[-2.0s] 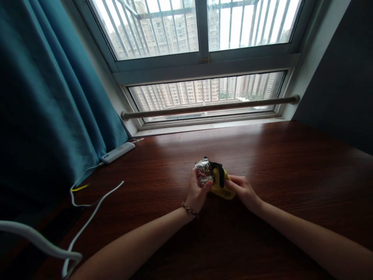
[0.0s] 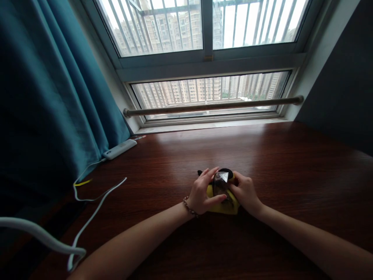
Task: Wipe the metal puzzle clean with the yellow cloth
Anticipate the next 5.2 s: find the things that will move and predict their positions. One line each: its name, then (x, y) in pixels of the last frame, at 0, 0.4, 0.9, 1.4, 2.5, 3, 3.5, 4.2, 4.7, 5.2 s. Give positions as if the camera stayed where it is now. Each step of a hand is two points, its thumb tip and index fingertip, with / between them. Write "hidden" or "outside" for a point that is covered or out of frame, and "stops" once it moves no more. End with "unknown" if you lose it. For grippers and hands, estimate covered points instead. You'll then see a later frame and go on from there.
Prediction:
left hand: (224, 198)/(220, 169) (228, 200)/(217, 165) (228, 203)/(227, 174) (228, 204)/(224, 170) (222, 194)/(223, 172) (230, 205)/(218, 164) (225, 199)/(224, 175) (227, 204)/(221, 168) (216, 186)/(225, 173) (225, 196)/(213, 167)
right hand: (225, 181)/(226, 181) (230, 173)/(230, 183) (227, 179)/(225, 179) (227, 180)/(226, 182) (223, 183)/(222, 179) (227, 178)/(227, 185) (225, 183)/(222, 180) (228, 178)/(227, 181) (224, 182)/(228, 186) (232, 170)/(230, 179)

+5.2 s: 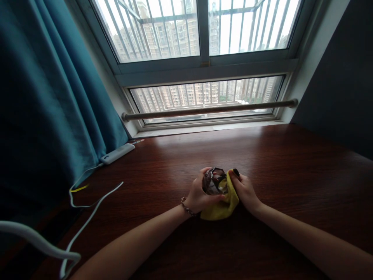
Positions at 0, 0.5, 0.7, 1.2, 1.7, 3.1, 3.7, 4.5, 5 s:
shiny faceted glass ashtray: (214, 182) (214, 183) (212, 182) (212, 186) (210, 187) (212, 187) (210, 187) (208, 177) (206, 175)
yellow cloth with black trim: (224, 201) (226, 199) (224, 196) (224, 197) (224, 198) (222, 202) (221, 202) (229, 191) (248, 176)
left hand: (224, 198)/(211, 169) (224, 197)/(219, 179) (222, 193)/(217, 178) (212, 177)/(217, 182) (210, 176)/(214, 182) (212, 178)/(215, 185) (211, 177)/(215, 182) (201, 167)/(211, 173) (197, 166)/(207, 171)
right hand: (230, 172)/(228, 181) (226, 184)/(226, 175) (227, 185)/(216, 178) (222, 189)/(217, 188) (229, 180)/(216, 191) (219, 195)/(215, 190) (223, 188)/(217, 189) (241, 170)/(237, 164) (265, 155)/(268, 153)

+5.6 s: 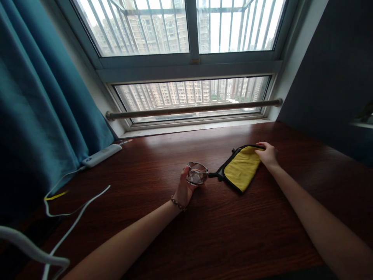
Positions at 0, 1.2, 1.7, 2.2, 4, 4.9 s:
shiny faceted glass ashtray: (197, 174) (197, 175) (197, 175) (197, 173) (206, 175) (248, 155)
yellow cloth with black trim: (241, 168) (231, 172) (232, 173) (239, 169) (361, 204) (361, 204)
left hand: (189, 165)/(198, 169) (189, 165)/(199, 171) (189, 166)/(199, 171) (188, 166)/(198, 171) (209, 186)/(202, 169) (219, 209)/(211, 170)
right hand: (256, 150)/(257, 145) (242, 179)/(240, 176) (224, 165)/(226, 162) (221, 169)/(230, 157) (279, 182)/(274, 163) (253, 164)/(251, 160)

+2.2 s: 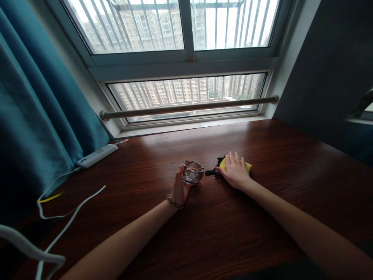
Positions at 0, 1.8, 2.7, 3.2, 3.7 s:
shiny faceted glass ashtray: (193, 172) (202, 174) (244, 153) hidden hidden
yellow cloth with black trim: (233, 167) (345, 200) stops
left hand: (184, 164)/(194, 170) (205, 184)/(198, 167) (215, 207)/(207, 168) (212, 200)/(210, 172) (213, 201)/(215, 179)
right hand: (217, 167)/(227, 155) (273, 179)/(268, 160) (249, 161)/(247, 157) unknown

